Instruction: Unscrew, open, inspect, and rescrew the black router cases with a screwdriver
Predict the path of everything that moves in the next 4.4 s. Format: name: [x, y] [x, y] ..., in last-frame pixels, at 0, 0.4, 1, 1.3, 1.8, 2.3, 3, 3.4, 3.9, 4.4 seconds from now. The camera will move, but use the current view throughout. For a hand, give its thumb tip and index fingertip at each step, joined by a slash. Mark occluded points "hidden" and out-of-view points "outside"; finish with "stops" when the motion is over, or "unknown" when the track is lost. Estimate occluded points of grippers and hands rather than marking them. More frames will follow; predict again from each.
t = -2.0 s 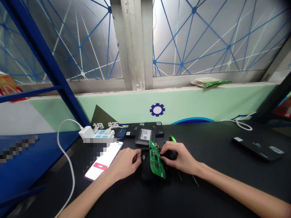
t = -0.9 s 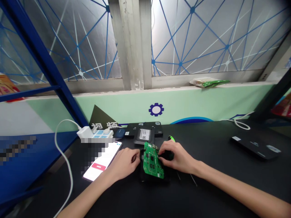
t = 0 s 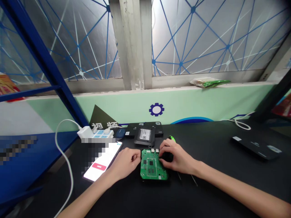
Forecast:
black router cover with white label: [145, 136] [145, 136] [145, 136] [145, 136] [144, 136] [144, 135] [145, 134] [153, 150] [153, 162] [153, 163]
right hand: [163, 160]/[162, 159] [163, 158]/[162, 160] [160, 162]/[160, 162] [160, 156]/[157, 155] [148, 144]/[147, 128] [144, 146]/[142, 123] [145, 146]/[143, 123] [158, 166]/[150, 140] [158, 182]/[151, 156] [159, 183]/[150, 157]

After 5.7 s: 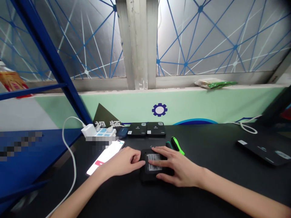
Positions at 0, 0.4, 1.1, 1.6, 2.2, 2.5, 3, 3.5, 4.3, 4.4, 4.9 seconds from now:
lime green and black screwdriver: [182, 152] [182, 152] [182, 152] [182, 152] [182, 152] [182, 152] [182, 152] [181, 153] [180, 153] [180, 151] [187, 134]
left hand: [144, 162]/[133, 165] [146, 176]/[143, 152] [147, 180]/[145, 153] [150, 176]/[147, 150] [150, 177]/[147, 150] [150, 177]/[147, 150] [150, 176]/[147, 149] [149, 170]/[146, 148] [148, 164]/[145, 149] stops
right hand: [160, 179]/[150, 162] [159, 179]/[149, 164] [159, 178]/[148, 164] [160, 178]/[150, 163] [164, 180]/[156, 167] [164, 180]/[156, 167] [167, 161]/[162, 161] [179, 142]/[188, 150] [178, 145]/[187, 152] [177, 148]/[186, 153] [183, 129]/[189, 137]

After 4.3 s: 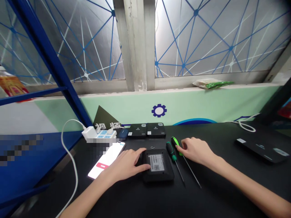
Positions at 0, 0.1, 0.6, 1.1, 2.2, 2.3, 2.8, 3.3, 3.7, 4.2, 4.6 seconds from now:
lime green and black screwdriver: [181, 153] [181, 151] [187, 134] [193, 131] [173, 144] [173, 145] [173, 143] [174, 141] [177, 138] [177, 143] [176, 142]
small metal screw: [151, 148] [151, 148] [151, 148] [151, 148] [151, 148] [151, 148] [153, 147] [152, 147] [153, 144] [153, 157] [153, 156]
left hand: [150, 165]/[146, 150] [150, 165]/[146, 150] [150, 167]/[147, 152] [151, 174]/[147, 152] [151, 174]/[147, 153] [151, 173]/[147, 153] [151, 172]/[146, 155] [151, 170]/[146, 153] [151, 166]/[147, 151] [149, 165]/[149, 150] [149, 167]/[153, 157]
right hand: [178, 145]/[187, 152] [177, 148]/[186, 153] [183, 129]/[189, 137] [195, 128]/[192, 128] [174, 146]/[174, 145] [174, 146]/[173, 145] [173, 145]/[174, 144] [176, 142]/[175, 141] [180, 138]/[178, 136] [179, 139]/[177, 140] [177, 137]/[177, 139]

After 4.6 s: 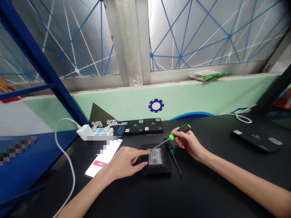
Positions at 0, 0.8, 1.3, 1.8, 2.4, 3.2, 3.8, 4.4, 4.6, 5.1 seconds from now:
lime green and black screwdriver: [172, 137] [172, 137] [172, 137] [171, 135] [168, 138] [169, 138] [172, 137] [176, 133] [179, 131] [182, 130]
small metal screw: [150, 151] [150, 151] [150, 151] [149, 145] [146, 146] [147, 147] [149, 151] [153, 145] [156, 145] [161, 147]
left hand: [145, 163]/[150, 153] [145, 160]/[150, 152] [145, 159]/[150, 153] [144, 157]/[148, 153] [143, 155]/[148, 151] [142, 153]/[145, 149] [143, 155]/[146, 149] [145, 155]/[145, 145] stops
right hand: [174, 132]/[173, 134] [174, 133]/[173, 134] [174, 132]/[173, 134] [174, 131]/[172, 132] [172, 135]/[169, 135] [171, 134]/[169, 135] [174, 133]/[174, 136] [177, 128]/[179, 131] [180, 125]/[181, 129] [180, 122]/[183, 129]

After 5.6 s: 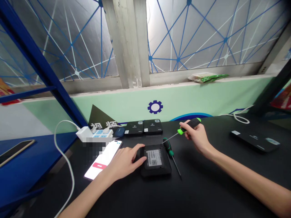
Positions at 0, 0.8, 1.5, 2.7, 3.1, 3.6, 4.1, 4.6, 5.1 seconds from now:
lime green and black screwdriver: [181, 131] [175, 138] [178, 141] [172, 139] [175, 139] [175, 138] [176, 138] [166, 131] [156, 128]
small metal screw: [161, 144] [154, 157] [160, 165] [151, 148] [152, 150] [155, 147] stops
left hand: [145, 157]/[144, 147] [145, 156]/[143, 147] [146, 159]/[143, 147] [142, 154]/[144, 150] [142, 151]/[138, 151] [139, 147]/[140, 146] [142, 150]/[144, 146] stops
right hand: [180, 124]/[183, 128] [175, 129]/[177, 135] [178, 133]/[180, 138] [173, 135]/[176, 138] [176, 133]/[178, 137] [175, 132]/[178, 136] [176, 131]/[179, 135] [163, 125]/[168, 131] [148, 124]/[159, 130]

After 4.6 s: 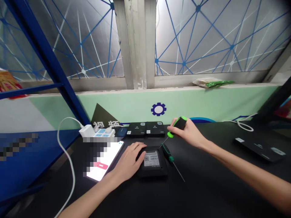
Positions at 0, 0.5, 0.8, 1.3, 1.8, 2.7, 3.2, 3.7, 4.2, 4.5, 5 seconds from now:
lime green and black screwdriver: [171, 134] [160, 130] [160, 130] [157, 132] [161, 134] stops
right hand: [168, 128]/[173, 134] [153, 125]/[163, 132] [156, 129]/[156, 133] [158, 139]/[155, 140] [161, 141]/[159, 144] [160, 142]/[161, 143] [159, 143]/[160, 144] [161, 142]/[159, 142] [158, 142]/[159, 143] [161, 142]/[158, 144] [160, 142]/[160, 145]

